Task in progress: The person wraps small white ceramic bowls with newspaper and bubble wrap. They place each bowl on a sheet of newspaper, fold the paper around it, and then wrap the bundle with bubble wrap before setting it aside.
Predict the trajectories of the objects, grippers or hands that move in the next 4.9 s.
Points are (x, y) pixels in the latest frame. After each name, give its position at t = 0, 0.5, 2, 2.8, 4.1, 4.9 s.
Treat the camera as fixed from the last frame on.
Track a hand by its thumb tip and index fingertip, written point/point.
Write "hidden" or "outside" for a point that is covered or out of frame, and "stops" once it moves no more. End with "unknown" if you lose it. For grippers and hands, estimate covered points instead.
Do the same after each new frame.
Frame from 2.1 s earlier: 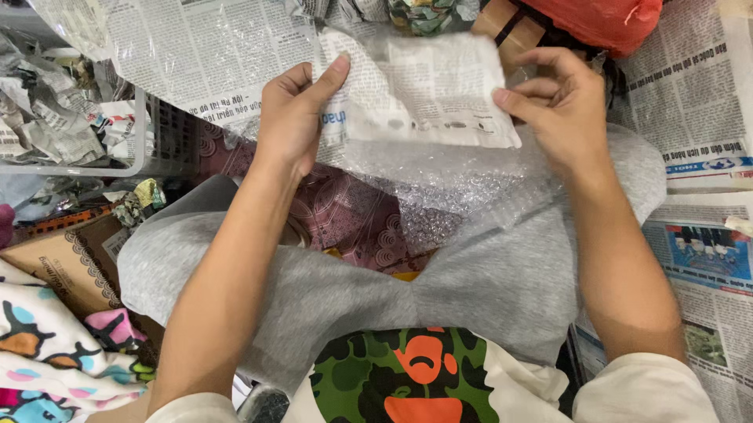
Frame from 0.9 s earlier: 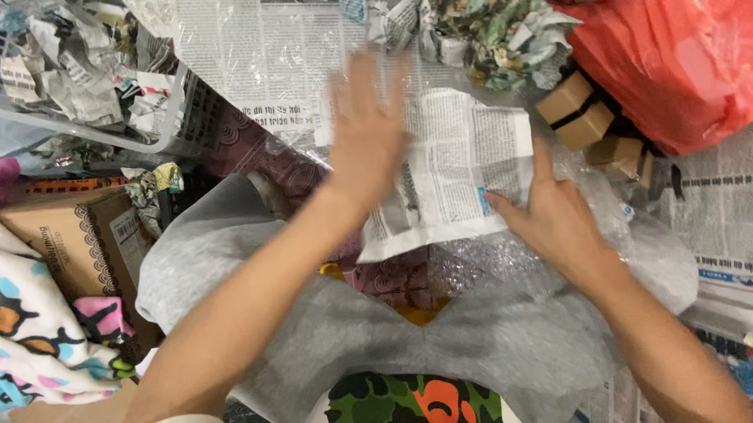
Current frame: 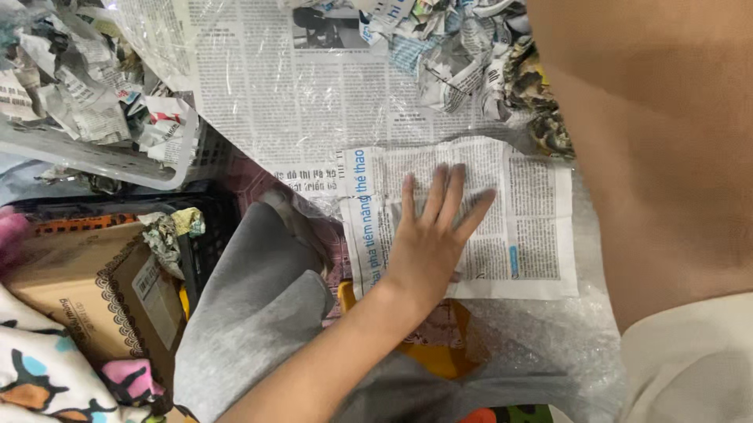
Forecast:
newspaper piece with blue headline: (461, 219) (462, 220) (492, 219) (482, 241) (465, 240) (483, 257)
left hand: (457, 284)/(488, 191) (452, 271)/(469, 185) (430, 271)/(472, 199) (452, 270)/(465, 235) (456, 221)/(463, 191) (460, 226)/(469, 210)
right hand: (403, 27)/(426, 19) (494, 198)/(487, 175) (472, 258)/(478, 225) (497, 238)/(496, 228) (482, 261)/(477, 245) (486, 246)/(500, 200)

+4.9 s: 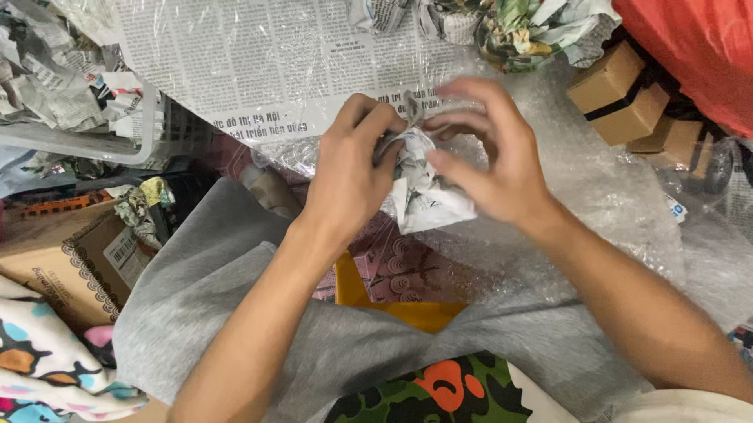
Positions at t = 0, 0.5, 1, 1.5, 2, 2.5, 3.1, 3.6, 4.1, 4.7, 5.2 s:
newspaper piece with blue headline: (421, 176) (432, 182) (413, 180) (423, 162) (429, 183) (453, 198) (481, 148) (464, 176) (473, 178) (484, 175) (487, 195)
left hand: (397, 147)/(400, 125) (414, 153)/(418, 143) (392, 157)/(422, 109) (383, 147)/(416, 124) (409, 148)/(445, 150) (430, 166)/(464, 166) (434, 145)/(474, 144) (438, 147)/(466, 139) (458, 169)/(479, 145) (495, 171)/(500, 157) (488, 167)/(511, 176)
right hand: (423, 164)/(430, 108) (436, 143)/(437, 121) (407, 150)/(398, 132) (438, 178)/(443, 111) (440, 266)/(474, 189) (469, 212)/(481, 165) (463, 184)/(468, 120) (457, 166)/(456, 135) (463, 181)/(450, 159) (484, 176)/(521, 116) (480, 195)/(504, 192)

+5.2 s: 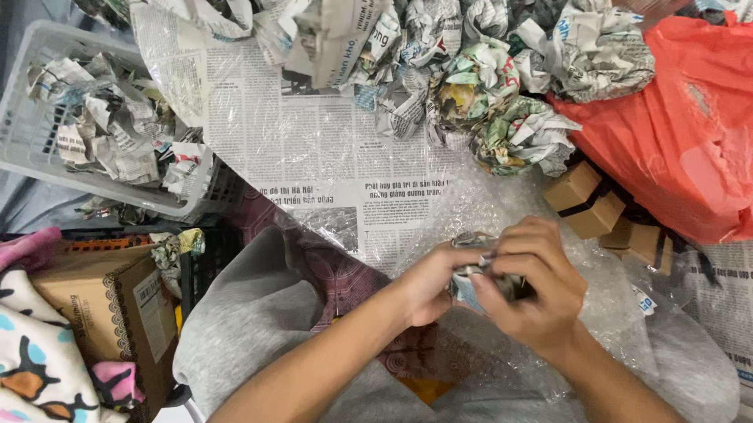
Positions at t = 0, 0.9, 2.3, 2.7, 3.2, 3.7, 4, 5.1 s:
newspaper piece with blue headline: (482, 273) (477, 263) (475, 289) (480, 288) (483, 303) (483, 316) (460, 251) (492, 241)
left hand: (484, 252)/(504, 261) (474, 230)/(472, 206) (487, 249)/(481, 266) (501, 276)/(485, 275) (504, 331)/(469, 311) (500, 330)/(461, 338) (475, 259)/(461, 285) (481, 278)/(487, 255)
right hand: (475, 270)/(494, 268) (511, 219)/(491, 248) (488, 217)/(442, 237) (498, 212)/(447, 233) (486, 215)/(438, 241) (464, 226)/(424, 268) (521, 212)/(454, 203) (456, 270)/(471, 214)

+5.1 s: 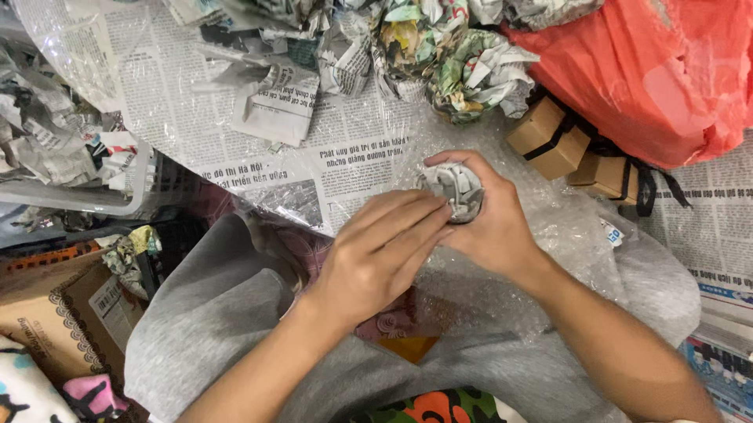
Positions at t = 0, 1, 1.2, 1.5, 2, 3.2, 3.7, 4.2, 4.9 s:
colorful Saigon newspaper sheet: (277, 103) (277, 103) (244, 93) (227, 89) (301, 135) (430, 232) (412, 236) (400, 238) (376, 234)
left hand: (443, 237)/(446, 212) (320, 124)/(303, 78) (304, 141)/(288, 98) (270, 131)/(257, 89) (265, 131)/(256, 98) (356, 209)/(373, 199) (385, 189)/(375, 206) (382, 177)/(382, 196) (316, 149)/(356, 151)

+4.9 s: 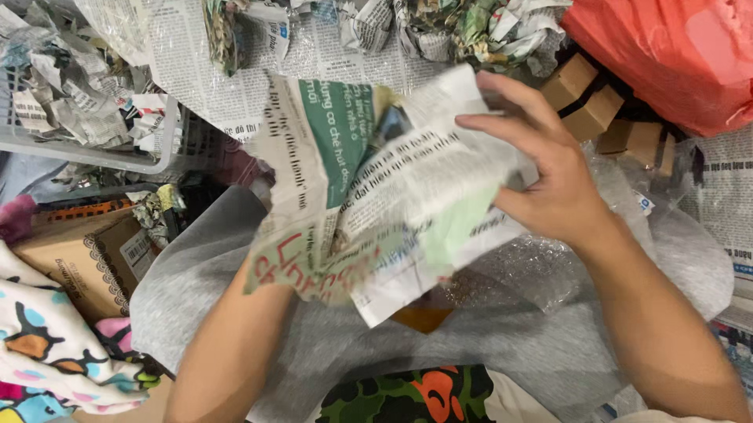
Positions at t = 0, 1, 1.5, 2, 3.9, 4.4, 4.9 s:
colorful Saigon newspaper sheet: (388, 194) (473, 140) (457, 163) (456, 164) (368, 151) (358, 154) (363, 155)
left hand: (333, 113)/(374, 118) (382, 128)/(396, 122) (390, 132)/(414, 135) (408, 155)/(446, 160) (427, 218)/(434, 138) (420, 206)/(435, 141) (427, 207)/(424, 156)
right hand: (466, 191)/(460, 122) (544, 118)/(536, 96) (503, 288)/(452, 236) (452, 247)/(442, 203) unknown

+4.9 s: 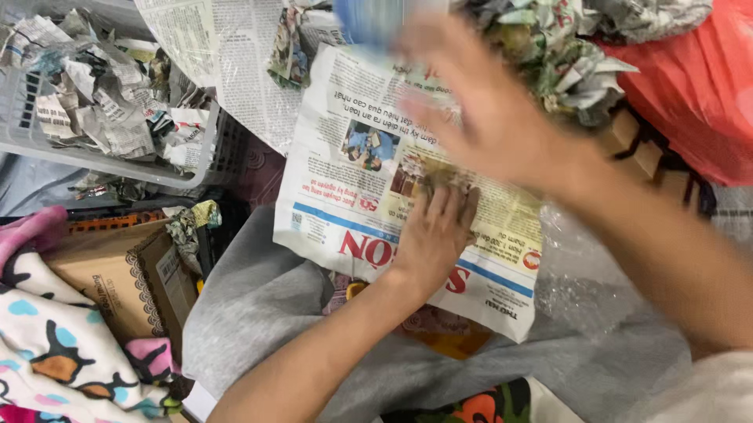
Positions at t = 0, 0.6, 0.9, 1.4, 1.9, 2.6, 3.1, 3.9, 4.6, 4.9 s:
colorful Saigon newspaper sheet: (412, 188) (407, 177) (414, 185) (428, 194) (422, 185) (433, 180) (421, 154) (412, 126) (432, 153) (446, 159)
pale blue ceramic cup with handle: (376, 21) (447, 173) (443, 176) (456, 181) (456, 181) hidden hidden hidden hidden hidden
left hand: (470, 239)/(469, 191) (464, 252)/(461, 223) (457, 263)/(460, 233) (395, 328)/(391, 322) (401, 246)/(377, 194) (403, 225)/(428, 182) (422, 218)/(425, 183) (424, 178)/(350, 114) (412, 172)/(417, 146) (422, 173)/(427, 153)
right hand: (393, 103)/(377, 57) (460, 226)/(448, 205) (458, 223)/(460, 200) (488, 223)/(490, 178) (494, 176)/(488, 160) (495, 186)/(471, 156) (475, 211)/(469, 166) (438, 214)/(450, 182) (435, 218)/(457, 166) (431, 225)/(490, 116)

